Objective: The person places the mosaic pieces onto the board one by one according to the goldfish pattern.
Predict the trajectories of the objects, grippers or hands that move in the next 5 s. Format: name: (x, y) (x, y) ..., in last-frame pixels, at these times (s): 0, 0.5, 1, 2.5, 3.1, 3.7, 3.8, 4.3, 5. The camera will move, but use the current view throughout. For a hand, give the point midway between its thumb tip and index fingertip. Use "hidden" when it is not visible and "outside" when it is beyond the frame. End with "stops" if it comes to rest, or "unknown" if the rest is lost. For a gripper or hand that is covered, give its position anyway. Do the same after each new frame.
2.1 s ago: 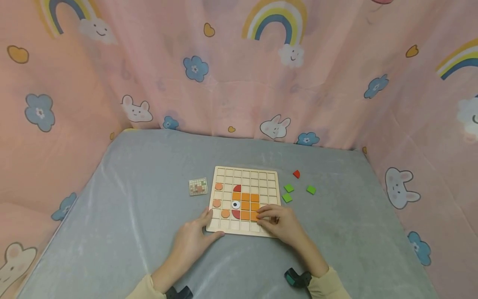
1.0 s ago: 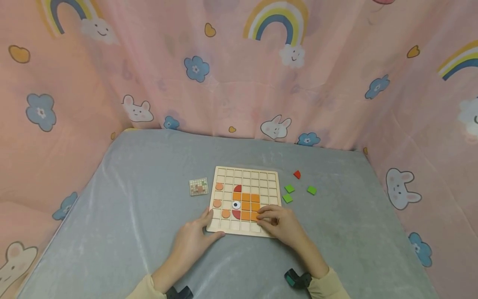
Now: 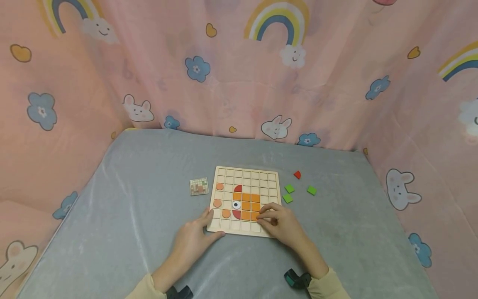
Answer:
green square tile: (312, 190) (312, 190) (312, 190) (311, 190) (311, 189) (297, 183) (294, 183) (284, 181) (266, 182)
right hand: (264, 220) (265, 218) (289, 203) (319, 192) (319, 191) (306, 185) (304, 184) (292, 183) (274, 184)

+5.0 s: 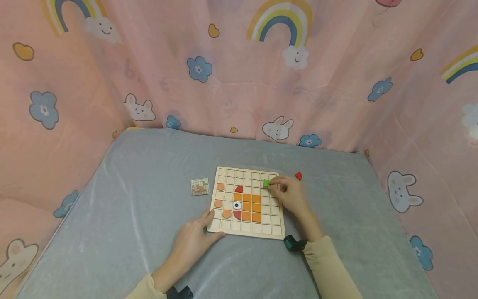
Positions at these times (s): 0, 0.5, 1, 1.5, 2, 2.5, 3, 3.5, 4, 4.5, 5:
right hand: (275, 185) (273, 186) (274, 185) (272, 182) (272, 185) (272, 186) (273, 184) (273, 182) (294, 173) (302, 184) (299, 187)

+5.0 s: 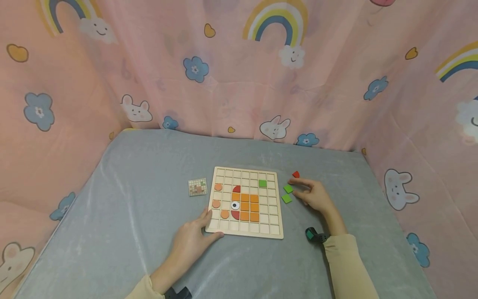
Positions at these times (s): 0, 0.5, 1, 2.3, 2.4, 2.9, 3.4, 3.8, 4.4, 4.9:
green square tile: (288, 189) (288, 189) (287, 189) (270, 176) (267, 177) (262, 187) (263, 191) stops
right hand: (297, 186) (296, 187) (295, 187) (279, 178) (275, 180) (270, 190) (271, 194) (270, 193) (271, 190) (284, 181)

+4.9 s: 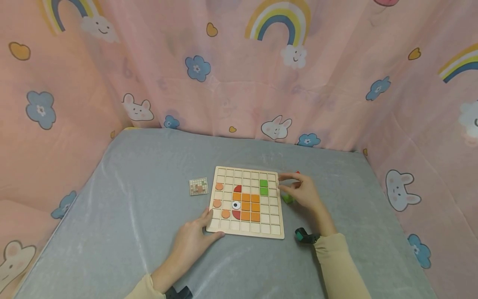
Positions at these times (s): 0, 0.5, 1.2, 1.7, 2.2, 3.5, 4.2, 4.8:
green square tile: (288, 199) (288, 199) (288, 199) (287, 198) (287, 195) (272, 187) (272, 191) (273, 192)
right hand: (285, 181) (294, 184) (298, 194) (296, 197) (296, 195) (281, 189) (281, 194) (282, 194)

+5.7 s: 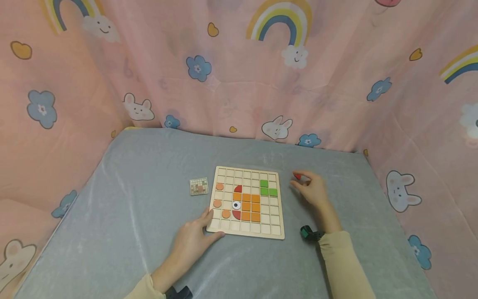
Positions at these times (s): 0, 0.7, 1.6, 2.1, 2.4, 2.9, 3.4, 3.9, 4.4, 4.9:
red quarter-circle tile: (298, 176) (298, 176) (299, 178) (297, 178) (297, 178) (293, 181) (287, 191) (278, 207) (268, 218) (266, 217)
right hand: (298, 177) (303, 176) (307, 176) (303, 178) (302, 178) (297, 181) (291, 191) (281, 207) (271, 218) (269, 217)

